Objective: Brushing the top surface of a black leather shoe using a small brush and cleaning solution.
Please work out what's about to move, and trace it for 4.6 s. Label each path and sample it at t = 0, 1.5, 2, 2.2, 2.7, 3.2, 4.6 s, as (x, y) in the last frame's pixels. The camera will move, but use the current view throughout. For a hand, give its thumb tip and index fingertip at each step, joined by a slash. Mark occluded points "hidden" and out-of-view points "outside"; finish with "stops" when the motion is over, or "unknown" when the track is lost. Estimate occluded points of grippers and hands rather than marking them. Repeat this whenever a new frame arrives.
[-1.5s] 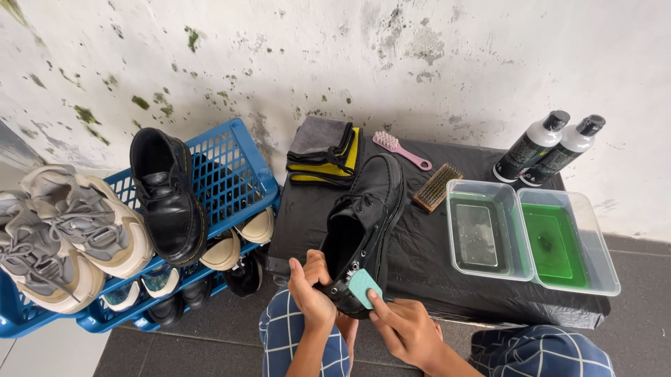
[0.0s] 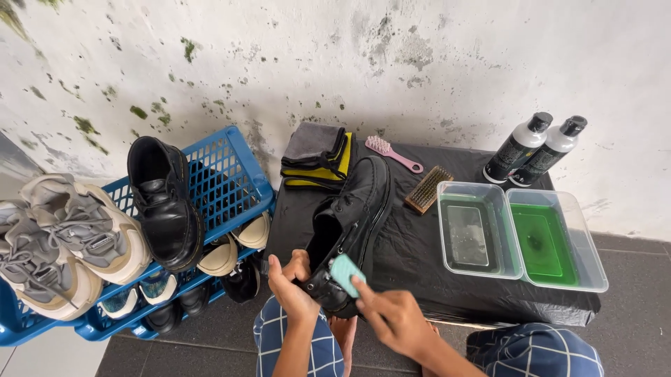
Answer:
black leather shoe: (350, 232) (369, 235) stops
teal scrub brush: (350, 279) (388, 284) (381, 283) (381, 283) (382, 288) (389, 267) (390, 258)
left hand: (271, 258)/(292, 290) (340, 262)/(354, 294) (338, 262)/(351, 293) (340, 265)/(351, 297) (336, 261)/(348, 293) (333, 273)/(349, 298) (331, 270)/(351, 297)
right hand: (360, 303)/(352, 280) (370, 326)/(392, 285) (372, 323)/(390, 286) (370, 327)/(387, 288) (371, 327)/(385, 292) (377, 307)/(393, 271) (383, 297)/(391, 263)

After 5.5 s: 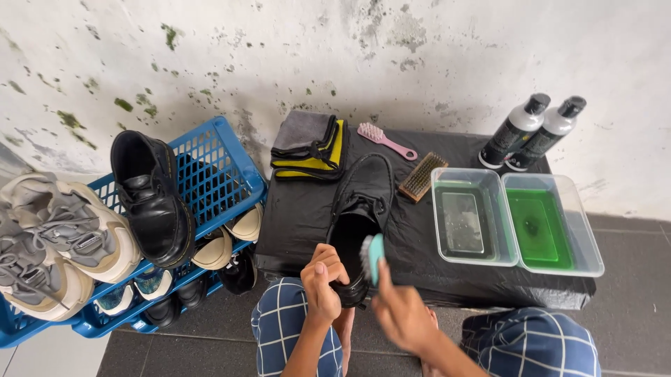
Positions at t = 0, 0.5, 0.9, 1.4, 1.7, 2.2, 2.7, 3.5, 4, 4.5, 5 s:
black leather shoe: (360, 224) (361, 226) (360, 226) (357, 226) (357, 227) (337, 213) (340, 210) stops
teal scrub brush: (374, 261) (383, 255) (384, 265) (379, 275) (381, 263) (405, 217) (399, 187) (376, 194) (398, 173) (380, 176) (378, 193)
left hand: (319, 266)/(344, 291) (322, 266)/(345, 294) (323, 263)/(344, 292) (325, 259)/(339, 289) (326, 256)/(339, 286) (314, 206)/(307, 224) (347, 207)/(333, 225) (346, 209)/(330, 237) stops
right hand: (375, 299)/(379, 265) (377, 296)/(388, 259) (369, 308)/(388, 265) (374, 309)/(383, 265) (376, 286)/(382, 252) (419, 247)/(412, 208) (406, 207)/(406, 185) (390, 217)/(384, 198) (408, 191)/(405, 173) (390, 198)/(386, 177) (393, 211)/(386, 199)

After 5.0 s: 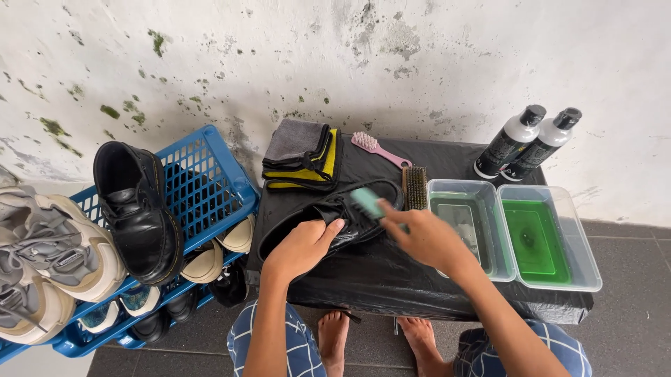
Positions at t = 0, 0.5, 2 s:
teal scrub brush: (371, 205) (398, 194) (458, 180)
left hand: (338, 224)/(319, 254) (336, 222)/(316, 249) (305, 217)/(307, 226)
right hand: (386, 224)/(379, 211) (400, 228)/(406, 196) (461, 205)/(465, 172)

